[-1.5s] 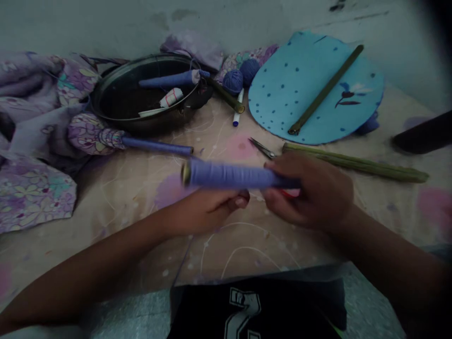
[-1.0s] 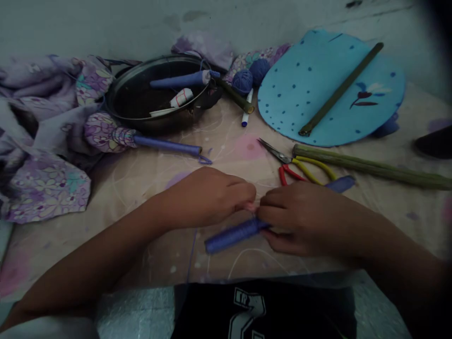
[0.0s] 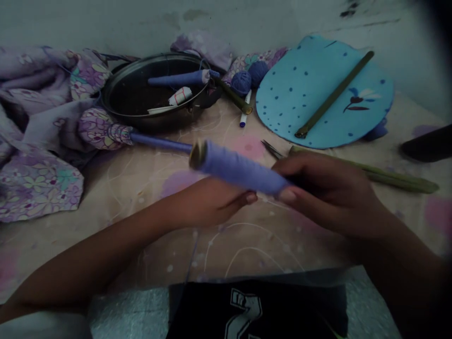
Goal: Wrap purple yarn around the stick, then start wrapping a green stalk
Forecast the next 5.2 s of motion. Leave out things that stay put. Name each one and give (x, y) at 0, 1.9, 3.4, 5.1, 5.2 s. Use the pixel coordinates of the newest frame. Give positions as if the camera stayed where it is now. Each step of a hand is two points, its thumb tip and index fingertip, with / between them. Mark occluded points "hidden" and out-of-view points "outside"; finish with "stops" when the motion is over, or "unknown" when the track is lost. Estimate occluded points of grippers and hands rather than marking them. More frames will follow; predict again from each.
stick wrapped in purple yarn: (272, 184) (270, 190) (259, 193) hidden hidden
strand of purple yarn: (192, 252) hidden (187, 236) (231, 161) (235, 161)
right hand: (273, 202)/(269, 192) (271, 200)/(265, 192) (263, 202)/(245, 192) unknown

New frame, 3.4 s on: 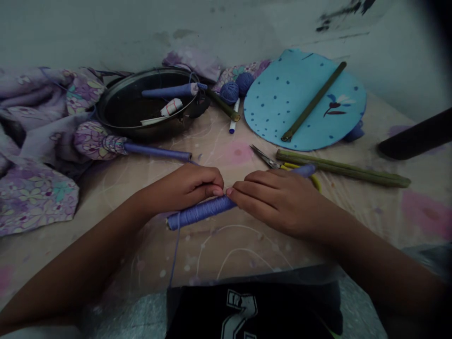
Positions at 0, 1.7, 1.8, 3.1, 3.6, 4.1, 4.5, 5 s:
stick wrapped in purple yarn: (244, 196) hidden hidden (259, 146) (259, 166) (242, 195) (235, 205) (226, 220)
strand of purple yarn: (177, 240) (221, 166) (224, 166) (245, 221) hidden (130, 97) (137, 100) (196, 145)
left hand: (223, 192)/(216, 197) (219, 176)/(214, 183) (214, 166)/(218, 168) (239, 236)/(228, 252) unknown

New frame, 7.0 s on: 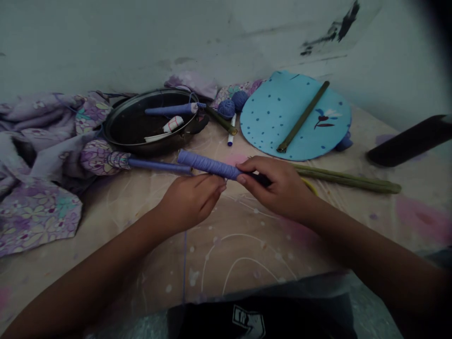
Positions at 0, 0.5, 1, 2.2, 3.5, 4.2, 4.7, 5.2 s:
stick wrapped in purple yarn: (244, 175) (245, 183) (258, 197) (269, 174) (265, 206) (281, 193) (282, 174) (243, 212)
strand of purple yarn: (185, 250) (233, 193) (185, 252) (236, 192) (210, 189) (220, 177) (208, 216) (220, 175)
left hand: (220, 190)/(220, 189) (226, 203)/(226, 203) (215, 197)/(215, 202) (231, 202)/(224, 206) (211, 183)/(208, 175) (210, 199)/(221, 180) (209, 186)/(220, 165) (222, 176)/(227, 169)
right hand: (240, 178)/(237, 173) (237, 181)/(236, 183) (238, 198)/(239, 199) (250, 175)/(251, 175) (268, 209)/(263, 209) (283, 192)/(263, 190) (282, 179)/(265, 173) (241, 216)/(225, 209)

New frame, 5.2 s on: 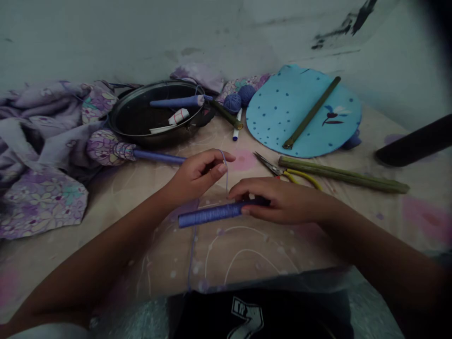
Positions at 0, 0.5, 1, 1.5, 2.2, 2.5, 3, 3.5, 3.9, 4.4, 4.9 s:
stick wrapped in purple yarn: (247, 205) (231, 223) (241, 190) (247, 176) (247, 180) (244, 182) (245, 185) (239, 184) (243, 174) (247, 173) (252, 171)
strand of purple yarn: (226, 168) (228, 175) (219, 178) (211, 196) (195, 231) (198, 241) (194, 246) (193, 245) (193, 244) (196, 243) (198, 247)
left hand: (228, 168)/(233, 162) (235, 175)/(231, 177) (222, 172)/(216, 177) unknown
right hand: (246, 209)/(229, 202) (232, 228)/(227, 229) (243, 201)/(238, 193) (248, 177)/(249, 174) (243, 172)/(246, 177) (243, 168)/(237, 182) (241, 174)/(235, 186) (238, 180)/(232, 189) (244, 166)/(238, 187) (246, 171)/(243, 183) (248, 169)/(242, 177)

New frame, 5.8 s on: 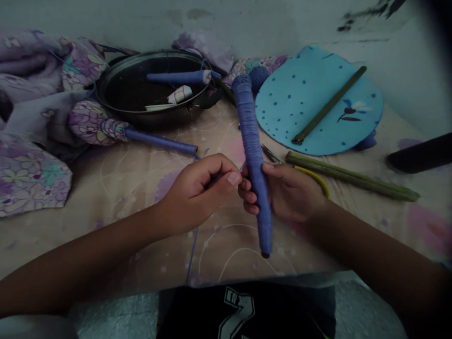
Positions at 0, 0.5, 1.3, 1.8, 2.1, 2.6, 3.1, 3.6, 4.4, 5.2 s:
strand of purple yarn: (194, 245) (192, 246) (194, 247) (192, 251) (196, 249) (203, 244) (203, 246) (203, 246) (205, 249) (212, 238)
left hand: (241, 175)/(237, 188) (238, 176)/(236, 186) (241, 181)/(240, 194) (241, 180)/(240, 192) (242, 183)/(241, 196) (240, 181)/(235, 199) (239, 178)/(232, 197) (239, 180)/(232, 198) (245, 191)/(238, 206) (242, 188)/(236, 199)
right hand: (261, 168)/(249, 175) (261, 161)/(247, 170) (257, 176)/(251, 175) (261, 169)/(245, 175) (255, 179)/(256, 179) (259, 170)/(250, 176) (265, 162)/(245, 171) (262, 163)/(253, 172) (256, 167)/(248, 171) (261, 153)/(249, 168)

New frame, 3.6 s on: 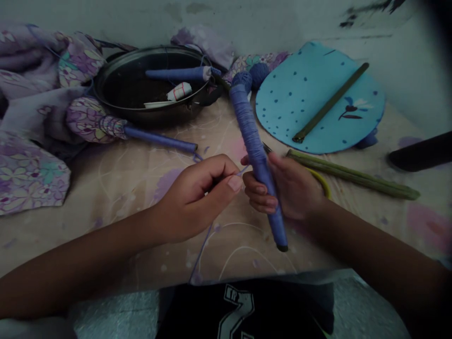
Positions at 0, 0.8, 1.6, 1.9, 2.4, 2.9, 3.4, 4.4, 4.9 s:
stick wrapped in purple yarn: (259, 168) (252, 163) (259, 169) (255, 179) (259, 174) (252, 172) (242, 177) (236, 169) (241, 170)
strand of purple yarn: (203, 245) (206, 248) (212, 237) (207, 240) (207, 236) (205, 243) (208, 243) (204, 243) (204, 245)
left hand: (240, 178)/(233, 196) (246, 189)/(239, 204) (242, 186)/(236, 198) (242, 186)/(237, 195) (245, 187)/(241, 189) (246, 183)/(248, 183) (239, 176)/(238, 175) (234, 170)/(235, 173) (238, 177)/(234, 184)
right hand: (263, 161)/(254, 170) (257, 165)/(248, 169) (262, 151)/(250, 166) (250, 167)/(248, 172) (249, 162)/(251, 167) (245, 178)/(243, 165) (247, 179)/(242, 165) (246, 180)/(242, 175) (248, 180)/(249, 174)

